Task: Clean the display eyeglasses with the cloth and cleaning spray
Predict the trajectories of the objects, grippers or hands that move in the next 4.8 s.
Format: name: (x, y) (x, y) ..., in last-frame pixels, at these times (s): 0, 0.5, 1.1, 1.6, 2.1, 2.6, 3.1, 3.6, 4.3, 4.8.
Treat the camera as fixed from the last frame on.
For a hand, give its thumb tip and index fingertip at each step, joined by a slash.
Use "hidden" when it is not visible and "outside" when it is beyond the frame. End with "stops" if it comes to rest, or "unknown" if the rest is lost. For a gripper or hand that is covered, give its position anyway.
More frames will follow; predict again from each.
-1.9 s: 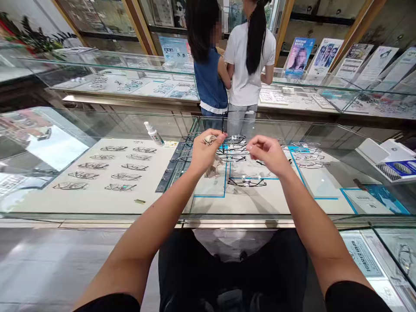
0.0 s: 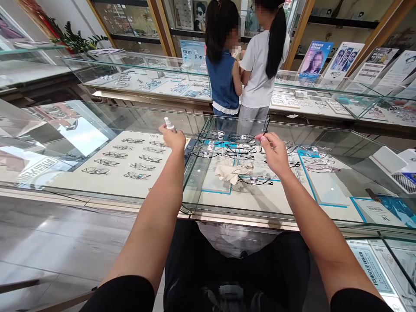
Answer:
thin black-framed eyeglasses: (263, 137) (267, 135) (258, 136) (247, 145) (259, 135) (262, 134) (263, 134) (267, 132) (270, 129) (269, 130)
beige cleaning cloth: (231, 172) (231, 172) (231, 172) (231, 172) (231, 172) (231, 172) (231, 172) (231, 172) (237, 169) (234, 165)
small white spray bottle: (171, 129) (186, 118) (227, 135) (231, 138) (239, 147) (198, 121) (169, 130) stops
left hand: (180, 134)/(168, 126) (187, 111)/(190, 115) (221, 120)/(229, 139) (241, 136)/(237, 146) (247, 146)/(240, 154) (205, 121)/(201, 121) (174, 133)/(170, 128) (168, 128)/(154, 121) (235, 174)/(233, 166) (234, 165)/(238, 162)
right hand: (261, 136)/(254, 140) (266, 133)/(259, 138) (257, 138)/(251, 146) (246, 147)/(241, 156) (257, 136)/(250, 144) (261, 135)/(255, 141) (263, 134)/(257, 139) (267, 132)/(260, 137) stops

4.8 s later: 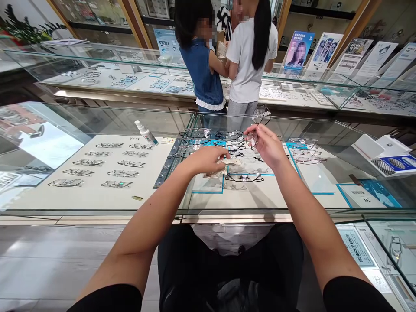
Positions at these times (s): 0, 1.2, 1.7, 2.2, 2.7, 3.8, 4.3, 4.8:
thin black-framed eyeglasses: (256, 126) (256, 126) (256, 126) (257, 125) (259, 124) (251, 135) (249, 138) (249, 144)
beige cleaning cloth: (222, 165) (215, 154) (212, 149) (213, 165) (212, 168) (226, 152) (235, 162) (230, 159)
left hand: (223, 165)/(228, 161) (223, 136)/(218, 144) (217, 130)/(209, 131) (219, 161)/(222, 147) (217, 160)/(219, 152) (227, 143)/(228, 132) (229, 149)/(241, 148) (233, 144)/(232, 148)
right hand: (255, 126)/(249, 131) (255, 127)/(249, 131) (255, 127)/(249, 133) (257, 127)/(250, 131) (257, 125)/(251, 130) (255, 137)/(247, 147) (252, 139)/(243, 149) (251, 146)/(243, 157)

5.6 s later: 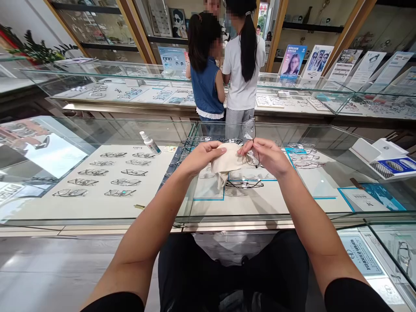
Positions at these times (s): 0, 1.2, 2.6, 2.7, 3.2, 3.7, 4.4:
thin black-framed eyeglasses: (251, 144) (244, 139) (239, 141) stops
beige cleaning cloth: (228, 161) (232, 153) (232, 165) (234, 164) stops
left hand: (230, 150)/(226, 154) (240, 152)/(230, 153) (237, 146)/(238, 163) (239, 148)/(239, 163) (238, 147)/(237, 156) (238, 152)/(236, 164) (244, 157)/(242, 156)
right hand: (253, 144)/(245, 153) (242, 140)/(232, 140) (237, 145)/(225, 147) (238, 143)/(227, 146) (240, 143)/(228, 145) (240, 143)/(228, 146) (240, 144)/(240, 146)

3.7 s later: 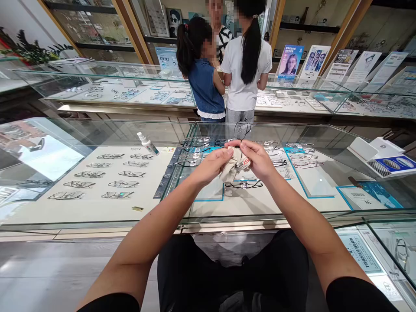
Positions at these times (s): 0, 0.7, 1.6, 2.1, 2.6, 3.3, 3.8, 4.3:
thin black-framed eyeglasses: (240, 140) (239, 141) (244, 125) (246, 67) (244, 73) (237, 98) (240, 101) (238, 98)
beige cleaning cloth: (232, 164) (231, 161) (235, 147) (235, 100) (235, 108) (221, 99) (225, 97) (226, 101)
left hand: (236, 152)/(235, 164) (243, 157)/(241, 156) (243, 140)/(247, 137) (243, 71)/(249, 84) (250, 90)/(248, 92) (211, 61)/(228, 80) (232, 82)/(226, 98) (238, 88)/(235, 88)
right hand: (238, 143)/(227, 146) (239, 145)/(239, 146) (240, 124)/(238, 129) (246, 63)/(245, 80) (240, 72)/(239, 85) (235, 97)/(245, 102) (237, 102)/(242, 110) (229, 110)/(234, 117)

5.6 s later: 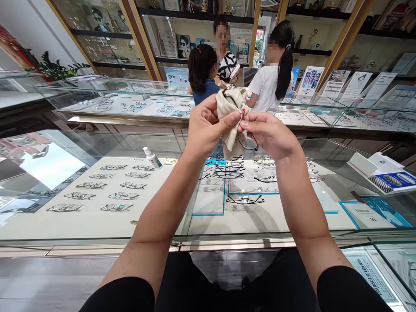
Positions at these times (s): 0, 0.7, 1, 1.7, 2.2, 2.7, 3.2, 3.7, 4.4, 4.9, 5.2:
thin black-framed eyeglasses: (242, 120) (241, 119) (242, 122) (271, 116) (263, 126) (262, 125) (245, 92) (246, 94) (247, 93) (248, 90) (247, 89)
beige cleaning cloth: (231, 118) (231, 121) (229, 121) (197, 106) (217, 118) (221, 121) (194, 104) (199, 104) (202, 107) stops
left hand: (242, 116)/(238, 104) (241, 110)/(236, 108) (226, 96)/(235, 108) (221, 91)/(219, 94) (256, 143)/(247, 95) (256, 141)/(245, 106) (236, 114)/(213, 79) (241, 121)/(217, 85) (242, 115)/(214, 83) (244, 109)/(207, 67) (245, 108)/(207, 80)
right hand: (236, 123)/(243, 131) (235, 126)/(242, 133) (235, 124)/(243, 130) (272, 113)/(277, 123) (265, 123)/(270, 134) (275, 103)/(270, 119) (285, 100)/(284, 87) (267, 114)/(275, 90) (266, 109)/(275, 92) (270, 109)/(276, 90) (268, 107)/(275, 89)

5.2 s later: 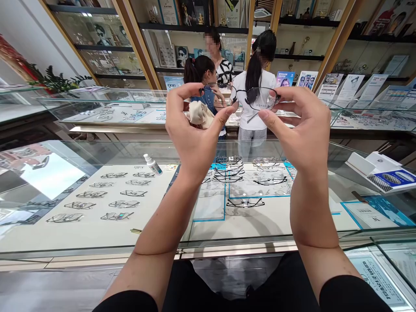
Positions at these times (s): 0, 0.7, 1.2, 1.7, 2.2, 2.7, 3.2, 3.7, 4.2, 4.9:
thin black-framed eyeglasses: (240, 96) (241, 95) (240, 97) (239, 97) (240, 95) (240, 94) (237, 92) (234, 92) (231, 93) (232, 95)
left hand: (239, 114)/(203, 89) (239, 111)/(209, 91) (239, 110)/(205, 90) (238, 111)/(202, 89) (239, 111)/(205, 91) (238, 109)/(206, 91) (232, 109)/(198, 87) (233, 112)/(200, 86) (226, 111)/(189, 84) (227, 115)/(185, 83)
right hand: (261, 112)/(267, 95) (260, 110)/(269, 95) (260, 113)/(264, 96) (258, 111)/(262, 99) (259, 110)/(266, 99) (259, 108)/(269, 96) (259, 108)/(269, 85) (262, 106)/(266, 81) (259, 107)/(267, 83) (279, 91)/(263, 90)

